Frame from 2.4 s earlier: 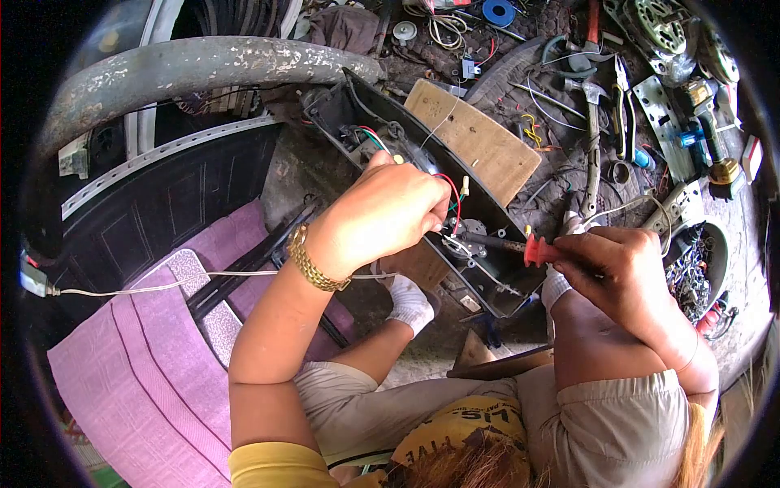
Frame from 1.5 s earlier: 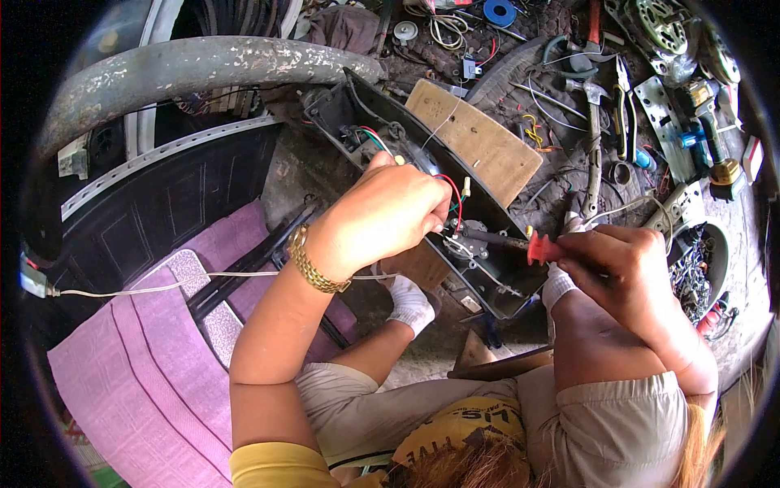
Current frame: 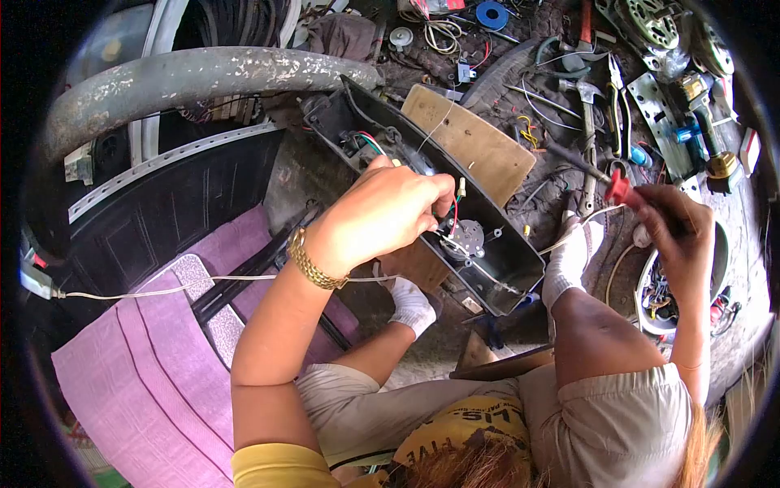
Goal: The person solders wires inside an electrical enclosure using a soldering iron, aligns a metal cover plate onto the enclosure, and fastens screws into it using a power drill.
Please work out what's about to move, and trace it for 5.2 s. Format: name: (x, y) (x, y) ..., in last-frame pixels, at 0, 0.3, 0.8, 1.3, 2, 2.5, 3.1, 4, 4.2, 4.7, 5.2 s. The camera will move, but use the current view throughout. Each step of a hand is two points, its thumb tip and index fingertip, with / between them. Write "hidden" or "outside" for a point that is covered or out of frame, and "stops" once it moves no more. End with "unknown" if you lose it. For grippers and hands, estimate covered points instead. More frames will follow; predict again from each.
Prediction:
red-handled soldering iron: (618, 189) (650, 172) (667, 172) (735, 168) hidden hidden hidden (292, 226) (295, 179) (300, 183) (304, 186)
black electrical enclosure: (441, 210) (438, 207) (441, 208) (427, 217) (440, 210) (439, 208) (438, 183) stops
left hand: (433, 221)/(438, 212) (435, 223)/(457, 214) (443, 213)/(450, 213) (443, 214)/(455, 209) (436, 218)/(447, 216) (428, 216)/(439, 206) outside/(513, 487) (279, 418)/(273, 403) (257, 408)/(248, 389) (159, 366)/(139, 350) (50, 267)/(60, 256)
right hand: (641, 208)/(639, 196) (669, 194)/(666, 182) (682, 192)/(680, 181) (748, 191)/(740, 182) (762, 235)/(759, 217) unknown

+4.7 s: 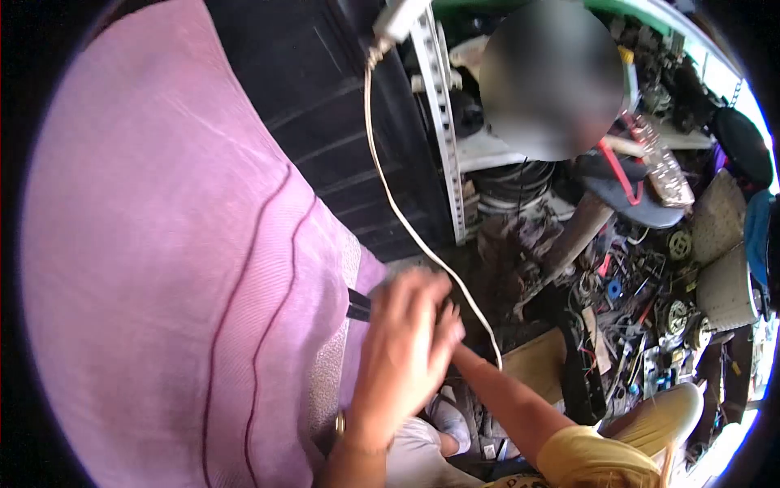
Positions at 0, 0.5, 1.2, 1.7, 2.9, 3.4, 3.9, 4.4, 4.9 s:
black electrical enclosure: (579, 354) (579, 354) (579, 354) (586, 365) (617, 423) stops
blue solder spool: (613, 289) (613, 289) (613, 289) (613, 289) (640, 271) (617, 360) (581, 382) (580, 413) (583, 410)
left hand: (455, 326)/(440, 282) (406, 39)/(381, 51) (393, 158)/(336, 119) (584, 331)/(565, 322) (608, 335)/(612, 309) (650, 391)/(648, 353) (578, 397)/(596, 400) (596, 443)/(602, 419) (605, 429)/(599, 423)
right hand: (428, 324)/(451, 295) (540, 411)/(535, 400) (641, 342)/(637, 333) (599, 328)/(597, 323) (647, 266)/(644, 264) (657, 397)/(643, 366) (630, 441)/(631, 436) (609, 421)/(610, 418) (618, 460)/(615, 455)

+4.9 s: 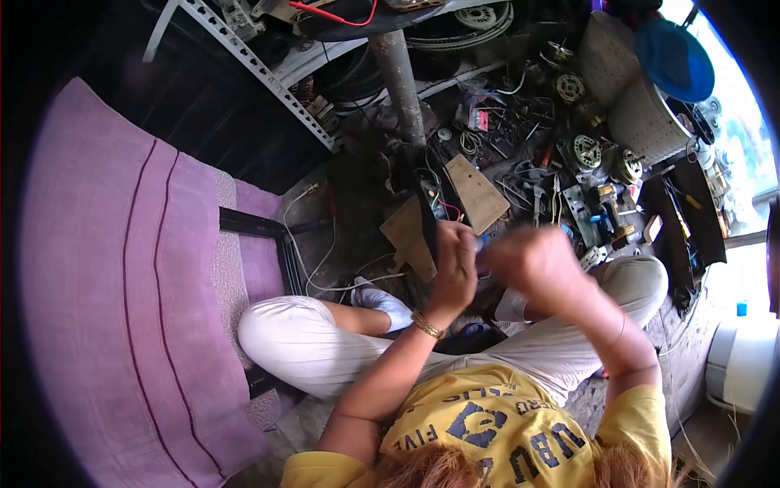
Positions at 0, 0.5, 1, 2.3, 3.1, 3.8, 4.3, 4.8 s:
black electrical enclosure: (441, 210) (441, 210) (441, 210) (407, 238) (438, 224) (467, 213) (456, 219) (439, 224)
blue solder spool: (480, 245) (475, 238) (476, 228) (510, 127) stops
left hand: (464, 233)/(465, 234) (464, 224)/(472, 227) (463, 206)/(468, 212) (385, 188)/(379, 167) (401, 182)/(383, 169) (415, 185)/(413, 164) (403, 203)/(387, 177) (401, 199)/(375, 173)
right hand: (498, 265)/(487, 257) (494, 236)/(486, 231) (491, 227)/(498, 219) (418, 129)/(417, 124) (441, 152)/(447, 119) (596, 241)/(594, 236) (579, 236)/(593, 222) (575, 242)/(587, 227)

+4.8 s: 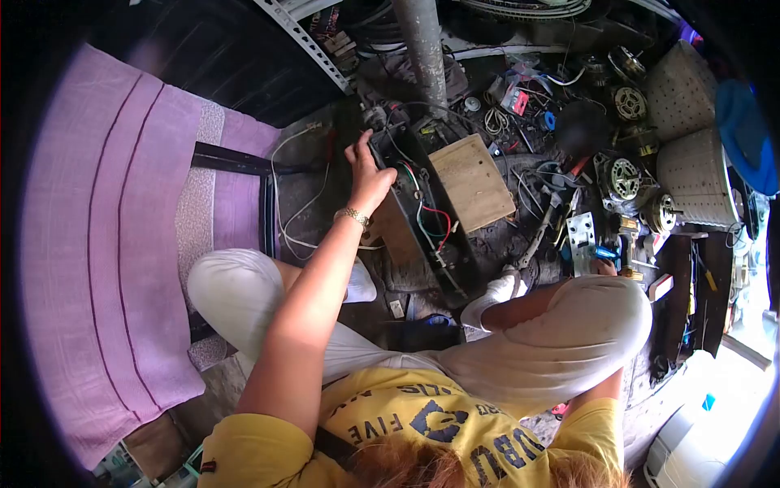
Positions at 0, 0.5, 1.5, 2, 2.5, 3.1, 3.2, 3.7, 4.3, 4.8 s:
black electrical enclosure: (422, 210) (420, 217) (424, 211) (428, 213) (413, 221) (410, 231) (411, 229) hidden hidden hidden
metal cover plate: (583, 244) (565, 250) (563, 229) (478, 167) (418, 215) (417, 219) (417, 222) (419, 220) (423, 201) (424, 184)
blue-handled screwdriver: (606, 253) (598, 255) (595, 216) stops
left hand: (388, 169)/(367, 133) (381, 151)/(372, 133) (373, 155)/(371, 133) (366, 155)/(375, 135) (380, 151)/(374, 132) (384, 157)/(372, 133) (382, 161)/(384, 135) (411, 202)/(410, 161) (432, 239)/(446, 203) (432, 238)/(444, 204)
right hand: (576, 269)/(595, 258) (576, 276)/(587, 271) (588, 241)/(593, 233) (489, 149)/(475, 105) (425, 194)/(434, 165) (451, 219)/(462, 198) (463, 244)/(468, 229) (454, 293)/(469, 266) (481, 261)/(489, 248) (500, 146)/(492, 138)

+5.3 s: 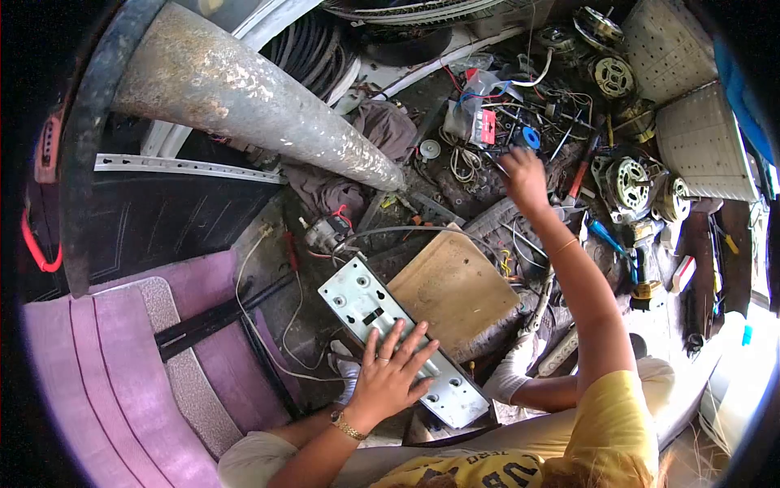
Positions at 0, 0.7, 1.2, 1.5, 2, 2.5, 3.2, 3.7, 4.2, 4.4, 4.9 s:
metal cover plate: (403, 343) (402, 342) (402, 342) (402, 341) (402, 341) (402, 341) (400, 349) (412, 358) stops
yellow and black power drill: (643, 266) (643, 266) (643, 266) (643, 266) (643, 266) (643, 266) (643, 266) (643, 266) (643, 266) (643, 266) (645, 245)
small screws: hidden hidden hidden hidden hidden hidden (489, 174) (371, 330) (386, 333) (384, 346) (395, 346)
right hand: (504, 173)/(502, 160) (487, 178)/(490, 169) (472, 181)/(474, 175) (492, 179)/(494, 174) (502, 169)/(499, 163) (468, 193)/(475, 189) (481, 171)/(480, 170) (376, 316)/(376, 310) (755, 242)/(754, 214) (671, 236)/(684, 220) (637, 260)/(650, 241)

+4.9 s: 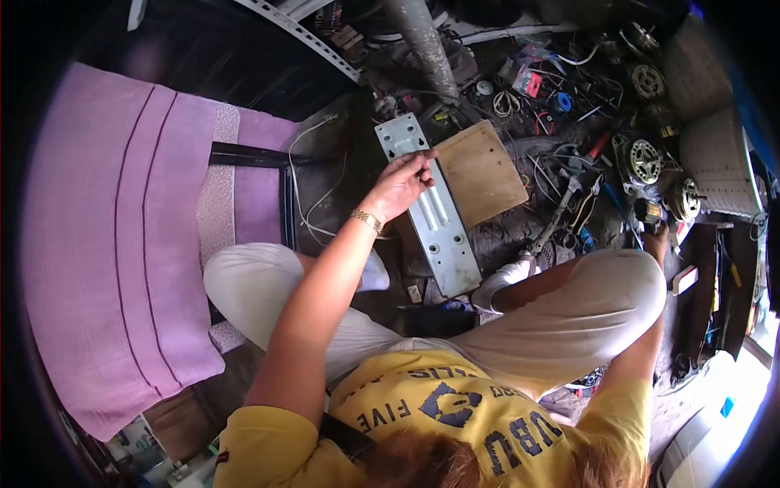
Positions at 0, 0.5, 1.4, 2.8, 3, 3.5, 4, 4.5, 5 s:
yellow and black power drill: (650, 220) (762, 243) (470, 237) (466, 214) (463, 206) (440, 173) (445, 162) (423, 148) (431, 148)
small screws: (422, 168) (411, 166) (435, 184) (438, 176) (445, 176) (446, 175) (444, 173) (442, 173) hidden
left hand: (417, 157)/(432, 155) (412, 155)/(420, 154) (422, 166)/(431, 165) (427, 162)/(431, 161) (434, 164)/(438, 158) (438, 168)/(440, 159) (438, 167)/(438, 160) (437, 172)/(442, 161) (437, 173)/(451, 172)
right hand: (641, 233)/(656, 221) (755, 239)/(768, 214) (486, 251)/(489, 230) (483, 234)/(489, 215) (479, 226)/(484, 211) (462, 189)/(467, 167) (471, 183)/(473, 161) (450, 165)/(453, 147) (453, 169)/(457, 149)

